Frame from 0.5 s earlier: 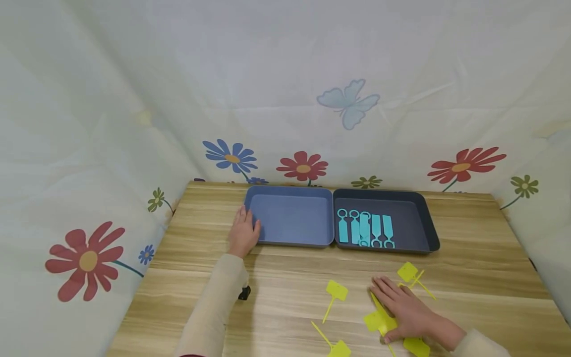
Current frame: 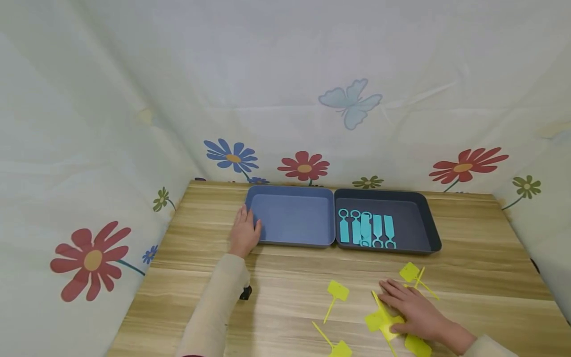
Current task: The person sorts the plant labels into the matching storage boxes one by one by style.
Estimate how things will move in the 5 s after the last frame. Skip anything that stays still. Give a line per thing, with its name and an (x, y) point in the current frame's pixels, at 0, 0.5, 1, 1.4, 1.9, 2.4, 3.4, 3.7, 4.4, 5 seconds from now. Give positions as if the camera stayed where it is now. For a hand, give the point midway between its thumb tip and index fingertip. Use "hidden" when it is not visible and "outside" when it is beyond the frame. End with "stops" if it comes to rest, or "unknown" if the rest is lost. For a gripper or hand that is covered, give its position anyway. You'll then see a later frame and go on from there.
yellow T-shaped plant label with tapered stake: (389, 322) (389, 305) (390, 303) (390, 301) (389, 300) (390, 300) (375, 279) (362, 264) (334, 236) (313, 228)
right hand: (374, 308) (378, 300) (381, 299) (384, 298) (387, 298) (387, 297) (373, 272) (361, 257) (334, 233) (314, 227)

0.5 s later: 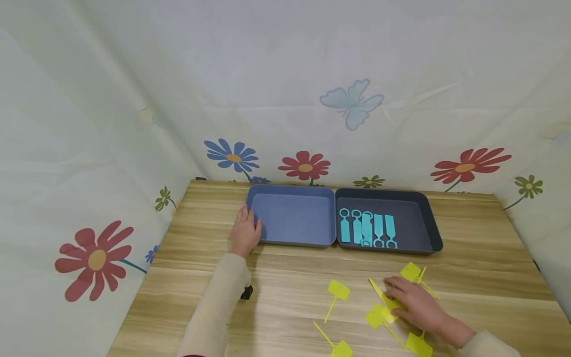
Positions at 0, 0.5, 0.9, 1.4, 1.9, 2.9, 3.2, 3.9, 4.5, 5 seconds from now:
yellow T-shaped plant label with tapered stake: (390, 305) (391, 303) (391, 301) (390, 300) (391, 300) (376, 280) (363, 264) (335, 236) (314, 229) (302, 232)
right hand: (379, 300) (381, 299) (385, 298) (388, 298) (388, 297) (374, 272) (362, 257) (335, 233) (314, 227) (304, 230)

